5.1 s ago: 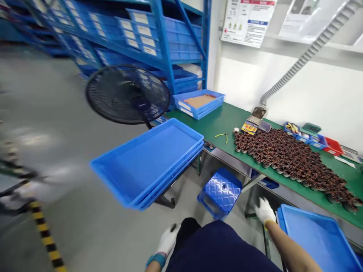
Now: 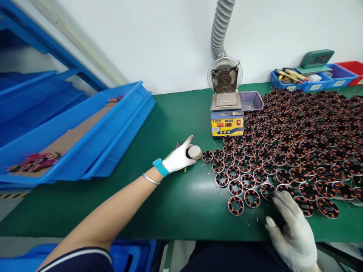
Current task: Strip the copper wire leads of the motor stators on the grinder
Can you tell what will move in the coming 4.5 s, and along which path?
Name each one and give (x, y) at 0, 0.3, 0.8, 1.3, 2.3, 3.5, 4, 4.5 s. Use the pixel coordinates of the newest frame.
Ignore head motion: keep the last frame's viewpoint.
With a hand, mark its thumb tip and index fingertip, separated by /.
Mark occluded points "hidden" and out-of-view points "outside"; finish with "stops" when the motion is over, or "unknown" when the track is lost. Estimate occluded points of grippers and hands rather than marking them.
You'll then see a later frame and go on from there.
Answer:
round off-white jar lid: (195, 151) (192, 166) (208, 187) (210, 186) (207, 187) (216, 205) (181, 186) (185, 185)
small shallow round jar: (195, 156) (192, 172) (208, 194) (210, 193) (207, 192) (215, 220) (207, 192) (207, 192)
copper-wound motor stator: (208, 156) (208, 156) (208, 156) (205, 157) (195, 156) stops
left hand: (197, 161)/(192, 135) (194, 176)/(191, 148) (207, 198)/(200, 161) (204, 170)/(206, 160) (212, 195)/(202, 167) (218, 230)/(205, 184) (185, 195)/(181, 175) (204, 165)/(194, 146)
right hand: (269, 217)/(273, 200) (268, 216)/(273, 199) (269, 219)/(274, 199) (268, 215)/(274, 196) (207, 203)/(197, 180) (229, 201)/(213, 187) (264, 223)/(261, 202) (267, 231)/(268, 212)

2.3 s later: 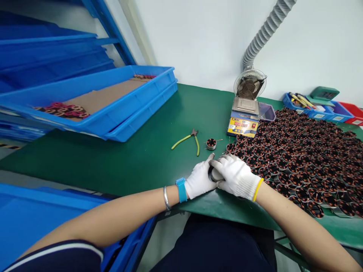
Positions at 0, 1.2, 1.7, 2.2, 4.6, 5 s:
round off-white jar lid: (216, 173) (236, 179) (194, 166) stops
small shallow round jar: (215, 178) (234, 190) (218, 175) stops
copper-wound motor stator: (211, 144) (211, 144) (211, 144) (212, 144) hidden (270, 185)
left hand: (220, 180)/(215, 155) (235, 198)/(235, 159) (197, 174)/(195, 158) (218, 153)/(212, 136) unknown
right hand: (219, 183)/(212, 163) (250, 176)/(237, 165) (268, 205)/(266, 189) (264, 218)/(267, 203) unknown

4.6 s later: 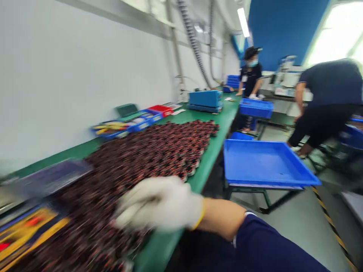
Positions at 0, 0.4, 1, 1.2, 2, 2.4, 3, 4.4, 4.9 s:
thin metal scraper: hidden hidden hidden hidden outside (4, 176) outside outside outside

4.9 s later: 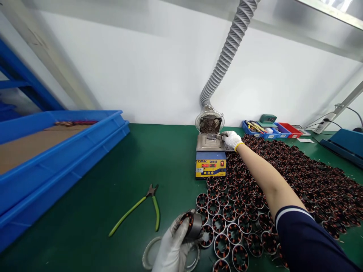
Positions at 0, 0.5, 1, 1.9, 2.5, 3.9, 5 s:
thin metal scraper: (217, 135) (218, 135) (217, 138) (220, 143) (217, 143) stops
left hand: (188, 217)/(191, 212) (190, 218)/(193, 212) (191, 221)/(196, 217) (191, 224)/(197, 219) (192, 220)/(198, 219) (192, 225)/(198, 222) (194, 224)/(199, 220)
right hand: (223, 138)/(220, 136) (225, 139)/(222, 136) (223, 141)/(221, 138) (222, 145)/(221, 143) (218, 145)/(219, 144) (222, 142)/(222, 144) (222, 142)/(222, 145)

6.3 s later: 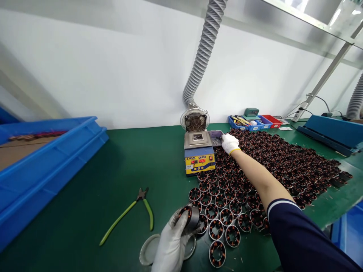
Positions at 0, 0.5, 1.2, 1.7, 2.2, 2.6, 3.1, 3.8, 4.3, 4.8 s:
thin metal scraper: (219, 139) (219, 131) (195, 130) (194, 131) (196, 131) (202, 128) (205, 129) (209, 137) stops
right hand: (223, 139)/(223, 138) (221, 131)/(221, 129) (197, 128)/(199, 127) (197, 129)/(198, 128) (199, 130)/(200, 129) (203, 127)/(204, 127) (206, 125)/(208, 126) (212, 138)/(212, 138) stops

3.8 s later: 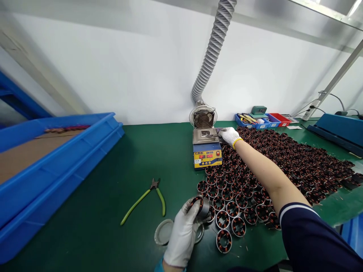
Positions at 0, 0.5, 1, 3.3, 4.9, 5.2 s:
copper-wound motor stator: (200, 206) (200, 207) (200, 207) (191, 210) outside (265, 258)
left hand: (198, 201)/(202, 200) (199, 201)/(203, 200) (199, 201)/(203, 200) (203, 208)/(198, 195) outside outside
right hand: (219, 134)/(219, 135) (222, 135)/(220, 133) (219, 135)/(218, 134) (222, 210)/(207, 185) (250, 270)/(243, 236) (264, 246)/(264, 234)

